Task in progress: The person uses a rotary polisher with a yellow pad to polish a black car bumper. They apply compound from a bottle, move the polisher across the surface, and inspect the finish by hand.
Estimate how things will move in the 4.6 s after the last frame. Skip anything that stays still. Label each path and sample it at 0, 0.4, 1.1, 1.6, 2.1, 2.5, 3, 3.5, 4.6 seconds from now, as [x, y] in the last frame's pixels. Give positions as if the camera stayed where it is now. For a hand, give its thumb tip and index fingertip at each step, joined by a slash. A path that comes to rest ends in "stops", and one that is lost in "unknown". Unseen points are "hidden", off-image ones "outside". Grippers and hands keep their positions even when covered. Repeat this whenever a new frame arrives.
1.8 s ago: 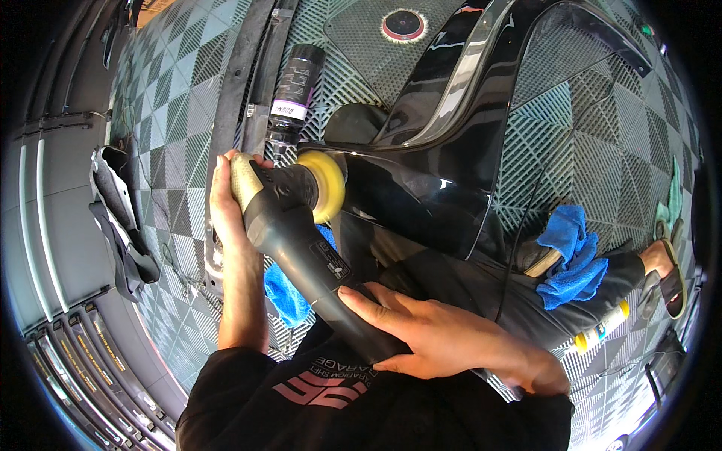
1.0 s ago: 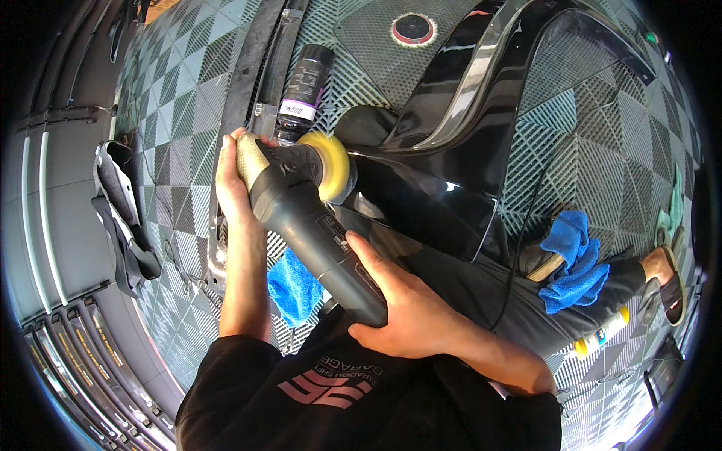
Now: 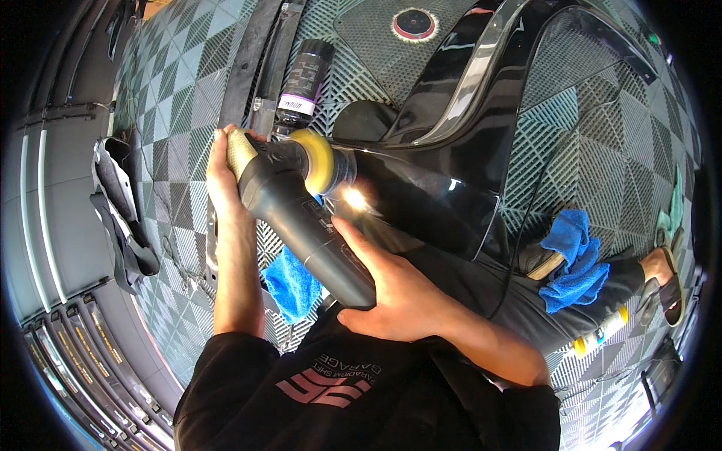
black rotary polisher with yellow pad: [291, 214] [304, 216] [318, 234] [365, 256] [407, 268] [401, 269] [422, 284] [432, 285] [510, 214]
left hand: [218, 132]/[238, 126] [227, 130]/[249, 123] [228, 155]/[250, 143] [264, 171]/[289, 152] [322, 180]/[346, 155] [310, 185]/[332, 159] [338, 192]/[358, 166] [346, 191]/[368, 164] [425, 57]/[441, 50]
right hand: [349, 310]/[344, 214] [363, 322]/[360, 223] [377, 333]/[371, 244] [422, 359]/[423, 276] [434, 369]/[457, 287] [435, 357]/[448, 282] [447, 380]/[468, 303] [453, 383]/[473, 306] [520, 365]/[552, 262]

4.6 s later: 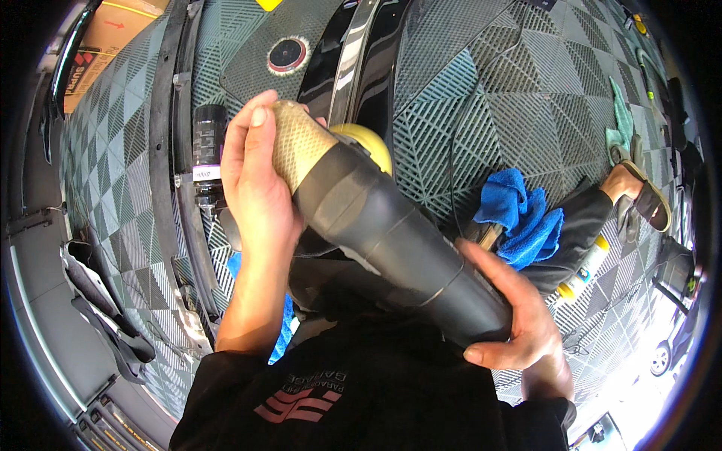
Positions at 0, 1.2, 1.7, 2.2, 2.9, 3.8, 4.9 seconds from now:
black rotary polisher with yellow pad: [381, 225] outside outside [427, 9] [423, 21] [438, 8] outside
left hand: [254, 112]/[276, 92] outside outside outside outside outside outside
right hand: [468, 355]/[464, 247] [521, 36]/[492, 4] [516, 36]/[488, 1] [505, 66]/[475, 21] [504, 83]/[472, 35] [521, 78]/[490, 28] outside

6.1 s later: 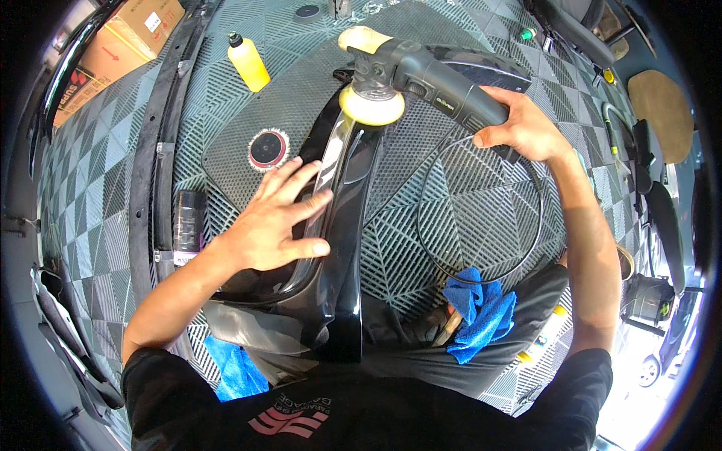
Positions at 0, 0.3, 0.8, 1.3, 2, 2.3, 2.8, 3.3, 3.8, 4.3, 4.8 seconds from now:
black rotary polisher with yellow pad: [426, 79] [418, 100] [408, 173] [458, 52] [441, 72] [442, 66] [424, 78] [421, 64] [418, 84] [418, 95] [425, 80]
left hand: [326, 253]/[325, 180] [259, 128]/[256, 86] [311, 92]/[330, 81] [347, 40]/[343, 30] [367, 13]/[351, 6] [389, 10]/[386, 13] [366, 18]/[364, 19] [372, 11]/[368, 11] [364, 24]/[357, 24] [356, 29]/[345, 26] [373, 19]/[362, 17]
right hand: [480, 142]/[469, 102] [484, 173]/[470, 126] [488, 237]/[475, 170] [494, 101]/[487, 73] [490, 130]/[480, 94] [485, 117]/[474, 83] [468, 132]/[456, 94] [464, 120]/[453, 79] [465, 144]/[453, 101] [466, 156]/[453, 113] [469, 137]/[456, 94]

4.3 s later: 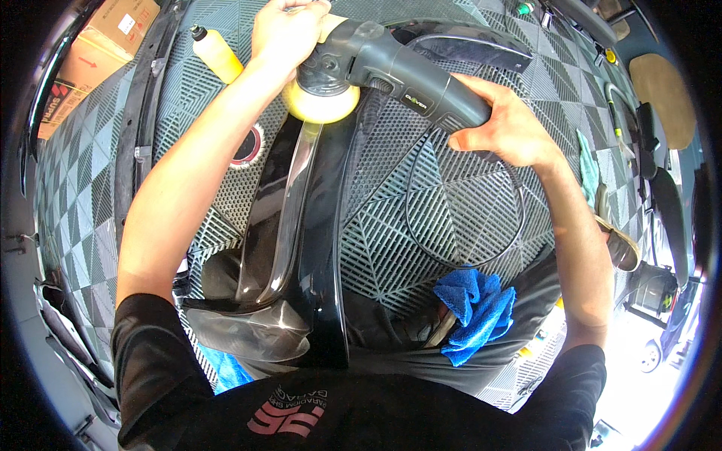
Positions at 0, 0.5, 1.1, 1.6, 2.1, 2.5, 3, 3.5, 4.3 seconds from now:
black rotary polisher with yellow pad: [397, 73] [406, 56] [430, 30] [428, 35] [431, 21] [428, 59] [434, 30] [461, 16] [457, 16]
left hand: [321, 4]/[310, 3] outside outside outside outside outside outside outside outside
right hand: [456, 143]/[440, 92] [460, 120]/[444, 70] [495, 94]/[485, 37] [495, 96]/[485, 39] [490, 75]/[480, 31] [487, 127]/[473, 73] [482, 77]/[475, 45] [502, 55]/[490, 37] [498, 57]/[488, 38]

